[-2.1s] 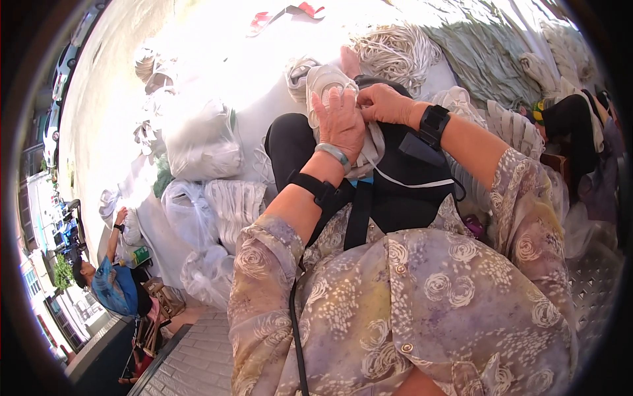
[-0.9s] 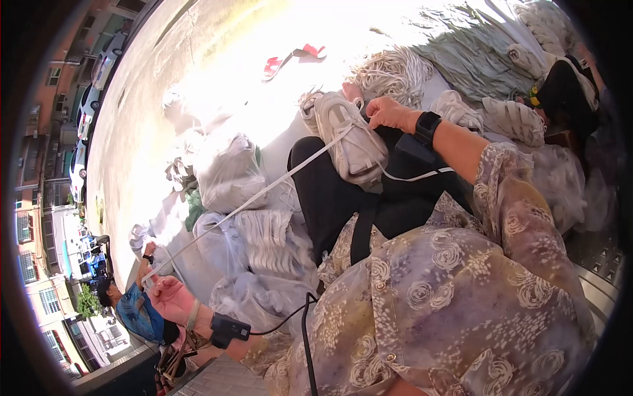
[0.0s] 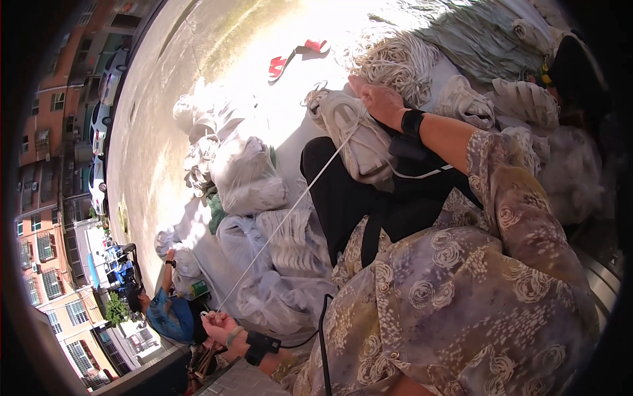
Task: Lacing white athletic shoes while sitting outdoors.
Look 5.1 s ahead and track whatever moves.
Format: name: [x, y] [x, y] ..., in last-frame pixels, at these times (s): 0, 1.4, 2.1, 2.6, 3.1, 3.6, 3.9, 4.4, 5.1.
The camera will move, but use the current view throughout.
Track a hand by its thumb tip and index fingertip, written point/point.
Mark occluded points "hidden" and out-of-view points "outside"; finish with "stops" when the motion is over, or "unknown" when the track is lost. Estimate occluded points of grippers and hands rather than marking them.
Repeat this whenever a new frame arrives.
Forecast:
white athletic shoe: [356, 139] [343, 120] [343, 120] [343, 120] [343, 120] [343, 120] [336, 135] [344, 144] [342, 144]
white flat shoelace: [331, 158] [364, 140] [363, 151] [351, 147] [420, 161] [375, 172] [364, 164] [355, 161] [360, 164]
left hand: [199, 315]/[205, 316] [361, 141]/[365, 135] [361, 148]/[365, 141] [371, 148]/[354, 127] [410, 179]/[409, 179] [434, 193]/[426, 196] [430, 190]/[421, 193] [440, 190]/[423, 201] [441, 207]/[426, 206]
right hand: [365, 100]/[364, 97] [364, 135]/[361, 133] [358, 141]/[357, 139] [359, 140]/[359, 137] outside [413, 57]/[420, 53] [330, 124]/[336, 96] [334, 131]/[342, 107] [352, 115]/[349, 109]

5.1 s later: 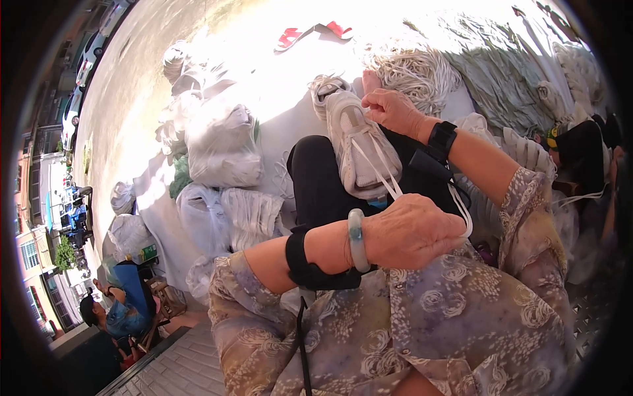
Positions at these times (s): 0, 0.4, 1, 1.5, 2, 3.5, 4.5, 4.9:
white athletic shoe: [360, 145] [361, 157] [364, 155] [360, 146] stops
white flat shoelace: [386, 176] [385, 180] [385, 180] [383, 162] [385, 142] [374, 141] [369, 136] [373, 136]
left hand: [454, 242]/[441, 237] [448, 243]/[432, 238] [450, 248]/[439, 239] [472, 233]/[469, 225] [419, 270]/[412, 262] [337, 172]/[334, 173] [183, 250]/[184, 252] [126, 280]/[129, 282]
right hand: [369, 116]/[366, 108] [365, 140]/[366, 138] [357, 136]/[359, 131] [388, 149]/[385, 147] [416, 146]/[411, 144] [442, 139]/[436, 136] [559, 113]/[556, 107] [558, 125]/[557, 128]

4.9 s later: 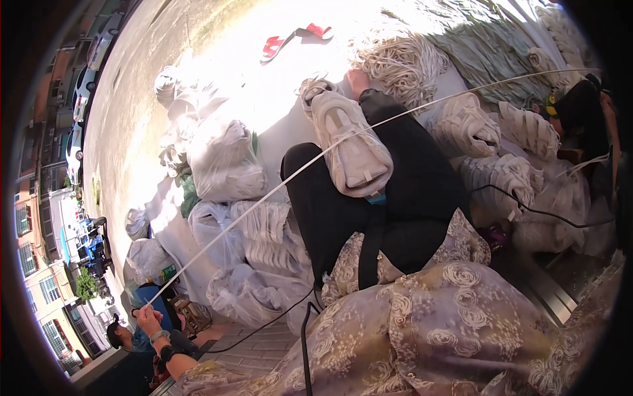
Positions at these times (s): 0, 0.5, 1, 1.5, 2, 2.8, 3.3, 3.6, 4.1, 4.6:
white flat shoelace: [354, 134] [354, 138] [360, 123] [349, 135] [345, 138] [345, 135] [336, 140] stops
left hand: [146, 305]/[150, 306] [275, 238]/[278, 248] [357, 137]/[355, 141] [328, 152]/[334, 158] [328, 167]/[331, 167] [325, 144]/[325, 144] [321, 140]/[324, 145] [324, 136]/[323, 140] [332, 137]/[323, 134] [349, 153]/[333, 144]
right hand: [549, 88]/[548, 92] [447, 159]/[448, 167] [365, 117]/[364, 121] [362, 123]/[366, 127] [362, 124]/[363, 125] [365, 128]/[367, 128] [353, 153]/[352, 145] [354, 150]/[346, 139] [355, 150]/[346, 139] [348, 146]/[344, 145]

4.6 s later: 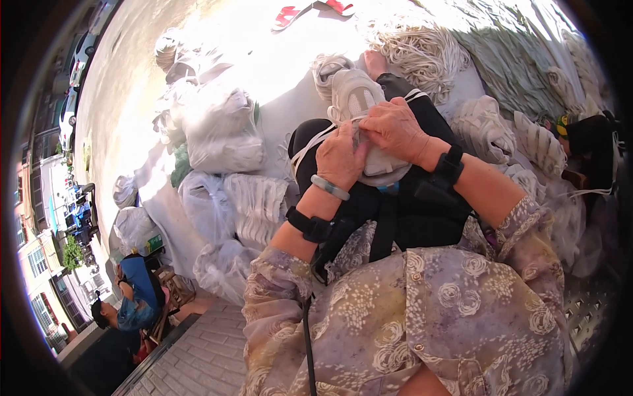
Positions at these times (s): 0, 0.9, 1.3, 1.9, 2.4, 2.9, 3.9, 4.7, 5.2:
white athletic shoe: [363, 124] [365, 121] [370, 128] [370, 126] [373, 129] [373, 129] [374, 129] [381, 133] [374, 128]
white flat shoelace: [356, 121] [351, 120] [387, 123] [377, 121] [374, 121] [382, 123] [381, 122] [387, 119] [363, 128]
left hand: [368, 140]/[352, 128] [352, 135]/[356, 121] [351, 137]/[353, 122] [352, 119]/[334, 106] [333, 142]/[331, 133] [346, 120]/[346, 123] [371, 123]/[369, 119] [377, 125]/[374, 121] [257, 185]/[254, 182]
right hand: [369, 132]/[364, 130] [364, 129]/[364, 129] [503, 130]/[508, 132] [427, 150]/[426, 135] [417, 139]/[418, 139] [449, 163]/[446, 156] [383, 143]/[387, 113] [389, 136]/[392, 121] [399, 139]/[408, 127]

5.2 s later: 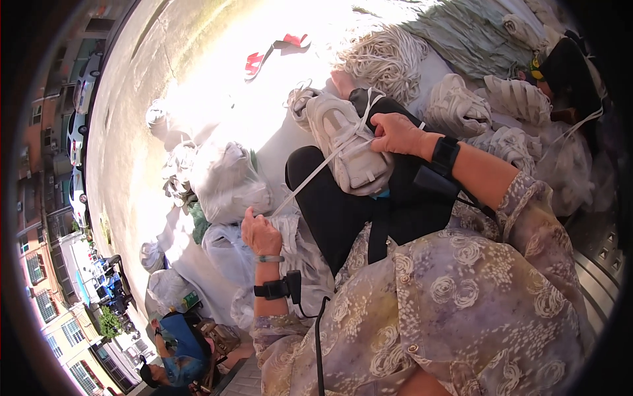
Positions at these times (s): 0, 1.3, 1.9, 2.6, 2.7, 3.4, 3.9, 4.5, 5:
white flat shoelace: [341, 148] [351, 137] [345, 138] [342, 142] [343, 142] [344, 146] [344, 144] [342, 145] [339, 148]
left hand: [266, 223]/[264, 221] [338, 155]/[329, 161] [341, 156]/[331, 161] [342, 156]/[333, 160] [341, 155]/[332, 160] [296, 210]/[290, 219] [292, 210]/[289, 211] [238, 256]/[238, 257] [199, 294]/[206, 300]
right hand: [373, 147]/[379, 133] [362, 121]/[363, 122] [355, 125]/[356, 131] [350, 137]/[363, 135] [351, 138]/[363, 134] [366, 134]/[369, 132] [379, 132]/[384, 129] [506, 83]/[503, 77] [550, 55]/[553, 63]

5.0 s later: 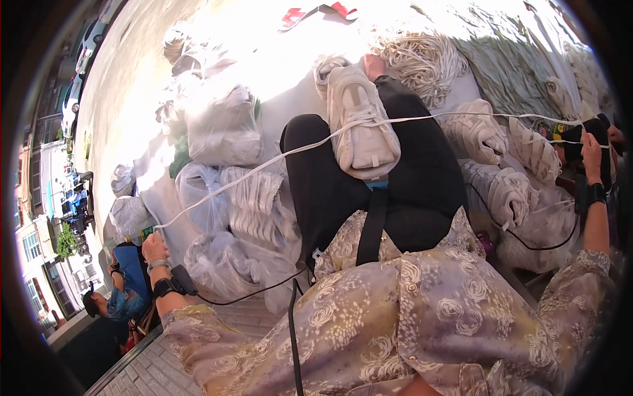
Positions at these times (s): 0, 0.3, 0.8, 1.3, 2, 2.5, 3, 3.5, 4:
white flat shoelace: [362, 122] [361, 122] [362, 115] [366, 115] [361, 117] [358, 117] [360, 118] [358, 118] [348, 123]
left hand: [158, 232]/[164, 241] [299, 187]/[299, 200] [348, 115]/[348, 125] [353, 115]/[356, 122] [329, 124]/[331, 128] [340, 127]/[338, 125] [342, 120]/[339, 119] [366, 139]/[345, 116] [346, 134]/[346, 127]
right hand: [581, 129]/[581, 136] [441, 150]/[440, 156] [381, 105]/[381, 111] [387, 109]/[387, 112] [386, 113]/[386, 112] [382, 113]/[383, 109] [378, 117]/[386, 113] [373, 121]/[376, 118] [353, 134]/[355, 130]

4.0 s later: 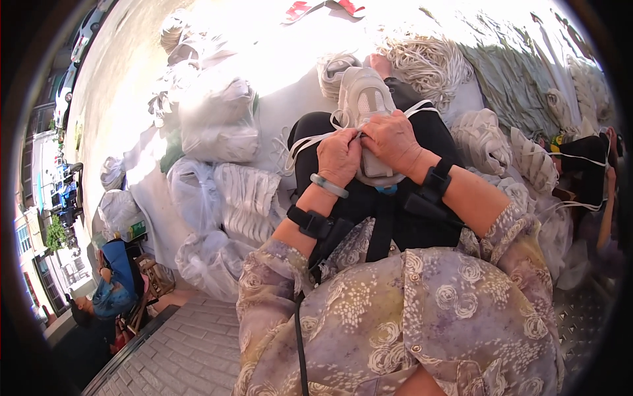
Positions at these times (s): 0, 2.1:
white flat shoelace: [360, 127] [387, 128]
left hand: [357, 138]/[357, 130] [355, 107]/[354, 105]
right hand: [364, 139]/[367, 135] [469, 159]/[470, 159]

